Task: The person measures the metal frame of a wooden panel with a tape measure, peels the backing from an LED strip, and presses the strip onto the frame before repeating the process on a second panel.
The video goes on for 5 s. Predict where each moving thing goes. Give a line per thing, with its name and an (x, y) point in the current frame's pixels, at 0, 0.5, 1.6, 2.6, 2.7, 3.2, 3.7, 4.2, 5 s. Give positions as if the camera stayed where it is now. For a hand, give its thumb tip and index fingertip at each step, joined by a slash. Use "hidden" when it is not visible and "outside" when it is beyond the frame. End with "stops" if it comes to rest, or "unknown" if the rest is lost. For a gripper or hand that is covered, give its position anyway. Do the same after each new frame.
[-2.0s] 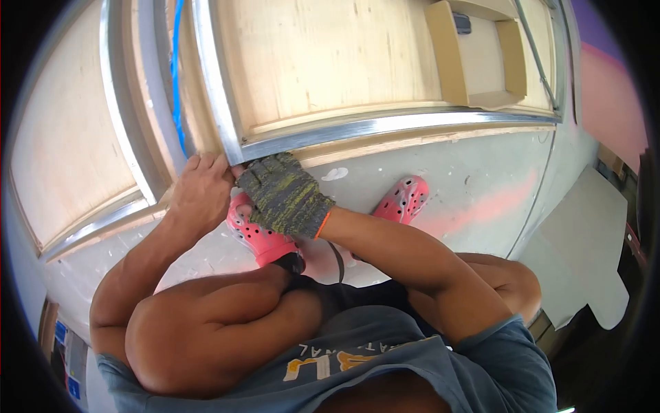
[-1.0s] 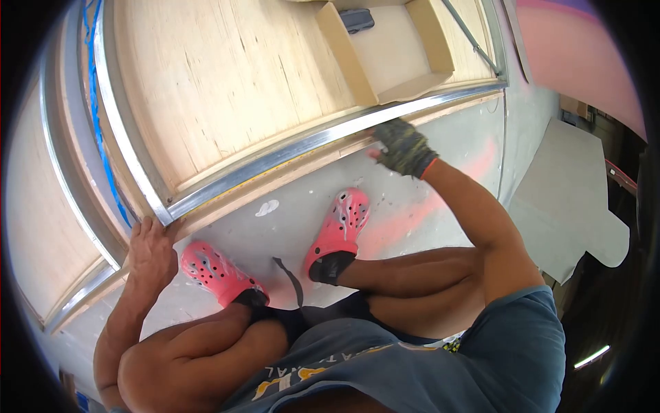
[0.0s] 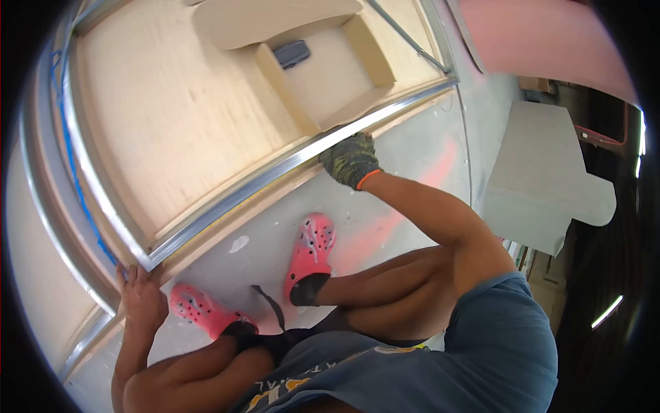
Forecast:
yellow LED strip: (191, 240) (175, 254) (247, 204) (247, 204) (247, 204) (247, 204) (247, 204) (100, 138) (115, 162)
blue backing film: (70, 160) (70, 160) (70, 160) (70, 160) (70, 160) (70, 160) (70, 160) (91, 185) (79, 125)
left hand: (154, 292)/(156, 266) (156, 292)/(155, 271) (160, 315)/(152, 294) (225, 250)/(215, 226) (209, 267)/(195, 240) (194, 289)/(174, 257) (150, 314)/(138, 301) (112, 244)/(104, 239) unknown
right hand: (324, 149)/(331, 149) (170, 274)/(171, 247) (302, 213)/(293, 188) (357, 176)/(347, 161) (371, 148)/(366, 133) (433, 99)/(432, 97) (379, 155)/(370, 149) (105, 242)/(107, 224) unknown

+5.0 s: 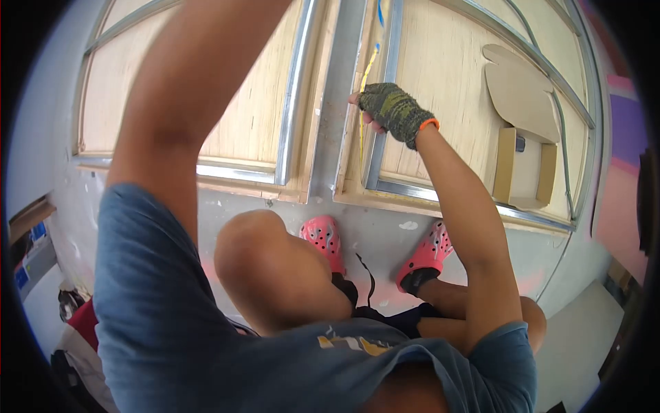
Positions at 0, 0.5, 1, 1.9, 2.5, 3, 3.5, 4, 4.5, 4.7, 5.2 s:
yellow LED strip: (364, 95) (364, 112) (365, 126) (351, 113) (364, 99) (364, 127) (367, 134) (356, 124) (357, 102) stops
blue backing film: (424, 89) (479, 87) stops

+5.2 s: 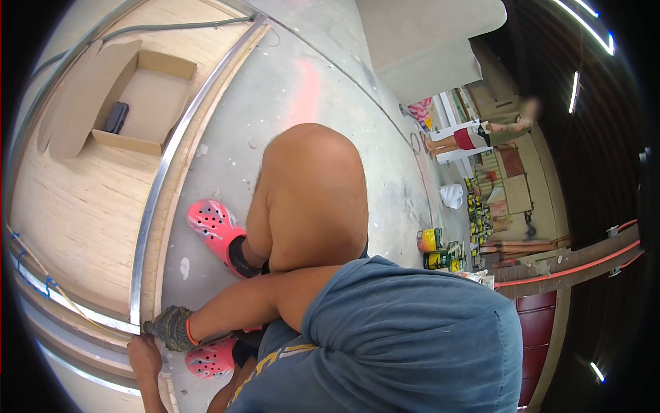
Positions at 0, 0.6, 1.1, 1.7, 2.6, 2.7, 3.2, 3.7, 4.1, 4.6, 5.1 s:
yellow LED strip: (82, 313) (73, 307) (72, 303) (77, 309) (96, 317) stops
left hand: (147, 339)/(146, 342) (149, 337)/(148, 342) (145, 333)/(144, 343) (147, 337)/(147, 341) (147, 349)/(149, 346) (149, 350)/(151, 345) (148, 354)/(145, 354) (123, 343)/(116, 341) (136, 341)/(137, 342) (149, 344)/(151, 351) (145, 344)/(139, 343)

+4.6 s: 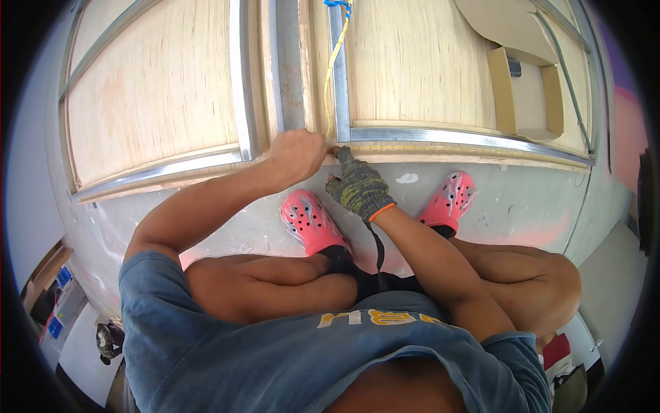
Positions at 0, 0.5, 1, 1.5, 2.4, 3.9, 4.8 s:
left hand: (322, 150)/(310, 151) (324, 146)/(320, 137) (322, 149)/(313, 148) (327, 152)/(323, 144) (332, 151)/(320, 144) (317, 183)/(320, 154) (322, 168)/(328, 149)
right hand: (332, 178)/(336, 152) (330, 178)/(335, 150) (331, 177)/(335, 150) (333, 177)/(333, 148) (331, 175)/(332, 148) (323, 187)/(316, 150) (333, 182)/(331, 149)

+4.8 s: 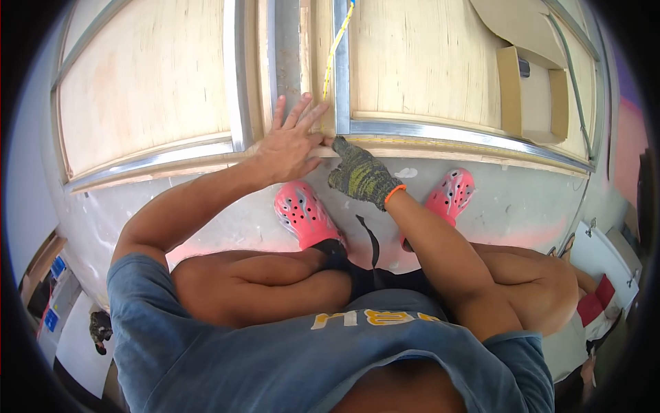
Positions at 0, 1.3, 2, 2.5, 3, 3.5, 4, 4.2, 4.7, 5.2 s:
yellow LED strip: (329, 67) (342, 28) (346, 23) (346, 13) (349, 18) (342, 15) (346, 11) (348, 15) (343, 6) outside
left hand: (319, 160)/(325, 141) outside outside (557, 175)/(559, 174) outside outside outside outside outside outside
right hand: (330, 176)/(329, 141) outside/(348, 0) (344, 1)/(347, 1) outside (355, 5)/(348, 0) outside outside outside outside unknown

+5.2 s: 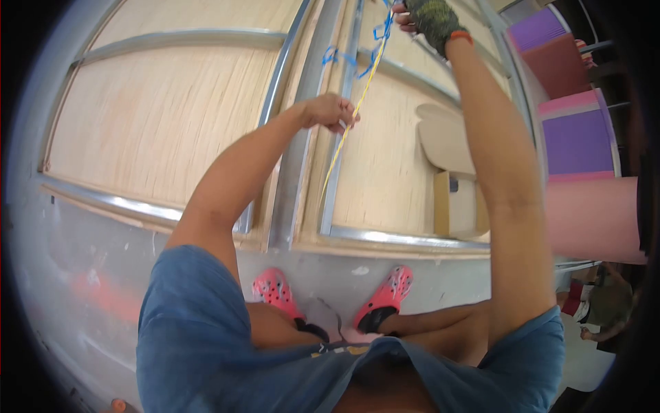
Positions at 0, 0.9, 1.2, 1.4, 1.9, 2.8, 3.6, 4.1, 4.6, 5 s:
yellow LED strip: (349, 128) (320, 131) (326, 120) (318, 107) (314, 118) (319, 116) (320, 122) (310, 148) stops
blue backing film: (371, 50) (342, 67) (342, 67) (342, 67) (342, 67) (342, 67) (342, 67) hidden hidden hidden
left hand: (356, 122)/(357, 119) (316, 145)/(313, 123) (315, 150)/(312, 116) (304, 145)/(299, 109) (308, 229)/(304, 223) (305, 238)/(309, 237) (311, 233)/(307, 227) stops
right hand: outside (307, 249)/(313, 238) (303, 247)/(308, 243) (299, 242)/(306, 240) (300, 245)/(301, 244) (299, 237)/(297, 241) (308, 259)/(310, 247) (316, 266)/(314, 250) (311, 260)/(315, 244) (306, 263)/(311, 242)

